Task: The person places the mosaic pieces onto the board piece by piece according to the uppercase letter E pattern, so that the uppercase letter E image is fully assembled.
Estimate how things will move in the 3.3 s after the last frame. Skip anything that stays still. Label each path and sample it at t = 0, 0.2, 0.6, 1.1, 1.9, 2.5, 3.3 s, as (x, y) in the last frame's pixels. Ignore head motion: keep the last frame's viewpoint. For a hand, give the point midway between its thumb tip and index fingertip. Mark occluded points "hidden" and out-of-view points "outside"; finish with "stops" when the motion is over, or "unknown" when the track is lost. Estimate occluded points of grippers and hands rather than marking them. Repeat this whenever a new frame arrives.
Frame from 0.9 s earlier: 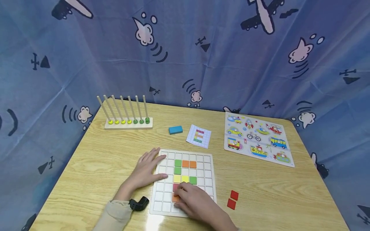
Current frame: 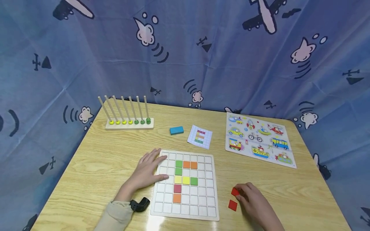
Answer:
red square mosaic tile: (235, 192) (235, 191) (228, 187) (198, 194) (185, 199) stops
right hand: (241, 191) (240, 190) (233, 187) (204, 197) (191, 200) (210, 195) (235, 199)

